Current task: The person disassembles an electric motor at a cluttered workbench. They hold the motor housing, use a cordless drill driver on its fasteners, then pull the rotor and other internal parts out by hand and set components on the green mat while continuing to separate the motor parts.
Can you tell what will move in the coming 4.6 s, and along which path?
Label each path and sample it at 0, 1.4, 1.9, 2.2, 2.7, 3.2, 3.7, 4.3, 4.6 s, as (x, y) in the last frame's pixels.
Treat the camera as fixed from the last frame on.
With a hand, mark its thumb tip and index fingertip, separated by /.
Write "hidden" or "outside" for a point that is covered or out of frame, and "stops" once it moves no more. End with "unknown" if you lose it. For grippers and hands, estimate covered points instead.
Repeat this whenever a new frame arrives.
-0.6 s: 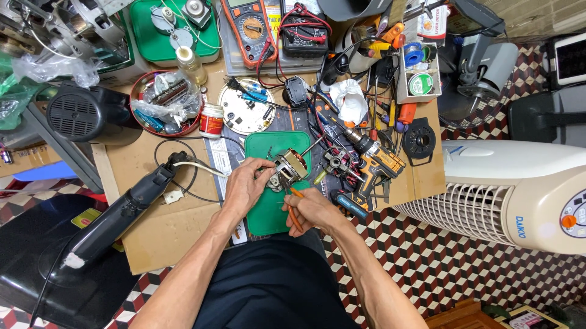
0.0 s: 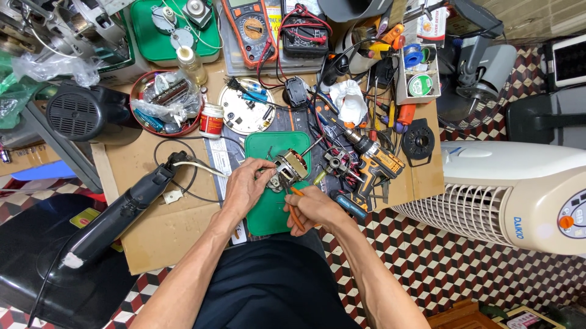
orange-handled pliers: (293, 203) (293, 191) (290, 191) (297, 200) (334, 183) hidden hidden hidden hidden
left hand: (274, 172)/(273, 166) (272, 172)/(271, 175) (270, 170)/(267, 174) (265, 166)/(263, 163) (285, 181)/(268, 157) (293, 190)/(275, 153) (291, 188)/(277, 151) (287, 190)/(275, 152) (285, 191)/(275, 152)
right hand: (288, 195)/(291, 211) (287, 194)/(296, 209) (287, 195)/(293, 195) (292, 204)/(296, 214) (329, 185)/(329, 188) (326, 177)/(320, 174) (293, 159)/(287, 165) (292, 159)/(291, 163) (294, 159)/(295, 156)

